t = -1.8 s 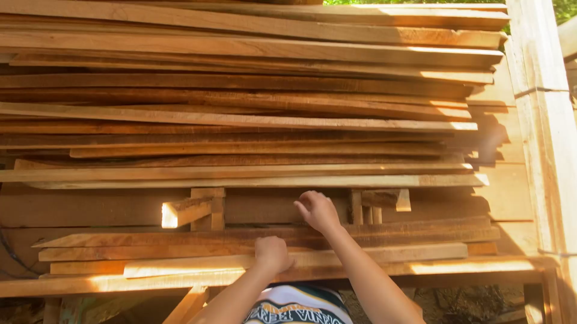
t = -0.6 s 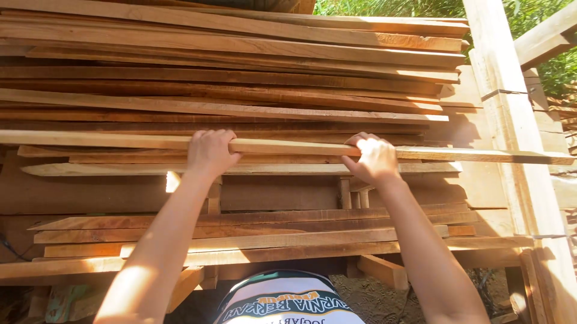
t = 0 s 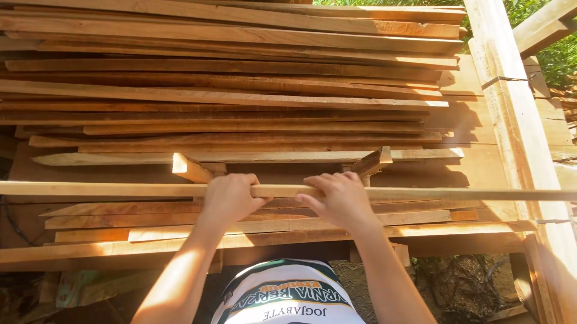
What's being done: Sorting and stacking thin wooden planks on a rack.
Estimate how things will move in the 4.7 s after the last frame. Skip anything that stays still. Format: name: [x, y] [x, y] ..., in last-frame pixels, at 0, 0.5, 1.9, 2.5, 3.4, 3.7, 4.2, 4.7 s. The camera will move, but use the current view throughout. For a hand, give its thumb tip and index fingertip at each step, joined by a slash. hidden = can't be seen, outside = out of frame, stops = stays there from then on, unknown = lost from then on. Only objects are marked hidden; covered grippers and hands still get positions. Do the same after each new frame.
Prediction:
long light wooden plank: [275, 191] [258, 210] [260, 212] [259, 211] [262, 212] stops
left hand: [265, 203]/[253, 193] [268, 219]/[264, 207] [270, 222]/[264, 208] [270, 223]/[265, 209] [275, 245]/[267, 204] [273, 244]/[266, 203] [275, 244]/[276, 204] [273, 245]/[276, 206]
right hand: [298, 198]/[305, 184] [289, 216]/[292, 202] [285, 217]/[294, 207] [285, 216]/[287, 203] [286, 214]/[290, 204] [283, 209]/[290, 194] [275, 198]/[289, 196] [275, 198]/[287, 197]

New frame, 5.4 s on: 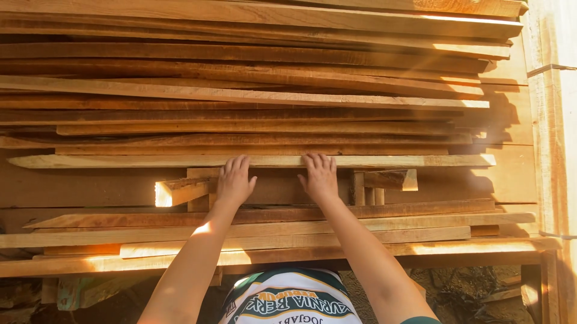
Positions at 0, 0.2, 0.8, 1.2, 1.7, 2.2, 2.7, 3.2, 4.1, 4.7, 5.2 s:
pale plank with pointed end: [260, 162] [261, 162] [260, 145] [271, 183] [248, 231] [253, 223] [258, 223] [259, 227] [266, 220] [261, 221] [260, 223]
left hand: [254, 178]/[248, 159] [254, 179]/[244, 157] [250, 155]/[245, 133] [262, 185]/[257, 164] [267, 235]/[263, 218] [268, 231]/[262, 212] [270, 233]/[263, 211] [268, 236]/[261, 213] [270, 231]/[263, 208] stops
right hand: [300, 176]/[304, 157] [303, 171]/[306, 157] [324, 155]/[325, 135] [311, 187]/[318, 159] [296, 236]/[298, 218] [293, 226]/[296, 211] [294, 223]/[296, 212] [290, 226]/[292, 213] [287, 227]/[289, 212] [287, 224]/[290, 210] [284, 222]/[289, 206]

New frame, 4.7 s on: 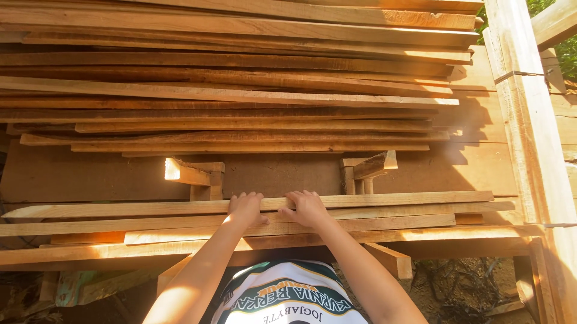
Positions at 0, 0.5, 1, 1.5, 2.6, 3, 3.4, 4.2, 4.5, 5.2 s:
long pinkish-tan wooden plank: [227, 95] [227, 95] [227, 95] [227, 95] [275, 115] [283, 196] [268, 254] stops
left hand: [267, 222]/[260, 199] [265, 222]/[259, 196] [265, 221]/[257, 197] [255, 116]/[247, 98] [252, 124]/[230, 117] [283, 202]/[259, 201] [270, 265]/[259, 248] [262, 262]/[262, 242] [263, 261]/[263, 242] [263, 264]/[265, 247]
right hand: [282, 210]/[285, 198] [280, 208]/[284, 195] [279, 205]/[286, 193] [284, 138]/[286, 129] [338, 122]/[346, 106] [298, 186]/[314, 189] [291, 255]/[298, 243] [293, 260]/[293, 244] [295, 259]/[295, 242] [287, 263]/[291, 248]

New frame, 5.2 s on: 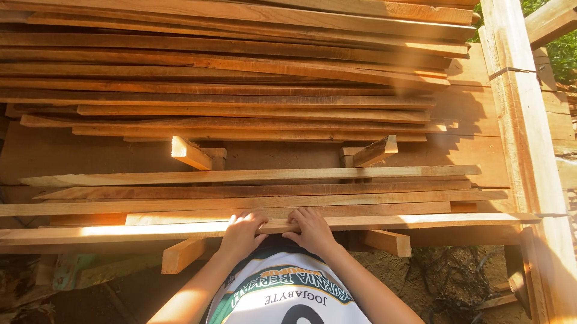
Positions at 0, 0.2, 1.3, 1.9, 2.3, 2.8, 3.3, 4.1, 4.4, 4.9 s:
long pinkish-tan wooden plank: [270, 226] [269, 225] [270, 224] [270, 222] [269, 223] [269, 225] [269, 226] [267, 200] [268, 177] [267, 182]
left hand: [263, 237]/[265, 221] [266, 236]/[267, 215] [263, 235]/[264, 217] [264, 233]/[263, 216] [263, 234]/[263, 217] [265, 236]/[264, 213] [267, 237]/[268, 198] [268, 215]/[259, 189] [261, 199]/[253, 180] [262, 198]/[254, 179]
right hand: [286, 236]/[291, 222] [289, 235]/[288, 219] [283, 235]/[288, 220] [276, 232]/[282, 215] [281, 232]/[283, 216] [284, 234]/[282, 218] [284, 235]/[282, 219] [280, 214]/[282, 201] [279, 196]/[280, 185] [278, 186]/[281, 177]

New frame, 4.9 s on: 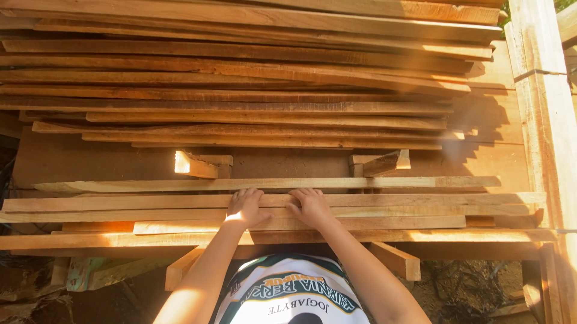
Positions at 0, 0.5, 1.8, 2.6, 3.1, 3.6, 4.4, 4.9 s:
pale plank with pointed end: [270, 184] [270, 184] [270, 184] [270, 184] [276, 188] [273, 197] [267, 239] [264, 242]
left hand: [270, 215]/[262, 195] [272, 216]/[263, 195] [270, 214]/[265, 194] [269, 214]/[265, 195] [274, 201]/[272, 200] [268, 208]/[268, 189] [265, 253]/[266, 236] [269, 254]/[263, 237]
right hand: [287, 205]/[290, 195] [289, 207]/[292, 193] [282, 205]/[289, 195] [280, 206]/[285, 195] [290, 190]/[298, 183] [292, 207]/[301, 192] [300, 252]/[299, 237] [291, 230]/[298, 219]

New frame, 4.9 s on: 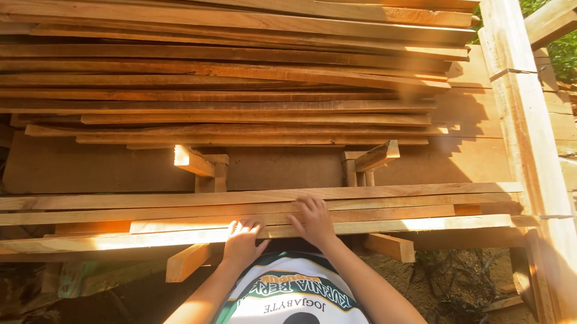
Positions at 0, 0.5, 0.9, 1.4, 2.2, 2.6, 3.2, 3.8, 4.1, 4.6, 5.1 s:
long pinkish-tan wooden plank: [266, 195] [269, 194] [270, 188] [273, 190] [272, 195] [273, 194] [277, 212] [277, 217] stops
left hand: [267, 241]/[261, 225] [267, 237]/[262, 225] [268, 237]/[262, 224] [268, 237]/[262, 224] [274, 207]/[261, 185] [269, 206]/[262, 189] [274, 227]/[265, 211] [274, 229]/[266, 212] [273, 229]/[266, 212] [274, 235]/[271, 208] [270, 242]/[269, 211]
right hand: [288, 215]/[294, 205] [283, 200]/[292, 186] [279, 197]/[288, 192] [281, 195]/[279, 183] [280, 198]/[283, 189] [280, 197]/[283, 187] [284, 217]/[287, 203] [281, 226]/[287, 212] [280, 228]/[286, 210] [276, 234]/[288, 204] [284, 238]/[286, 209]

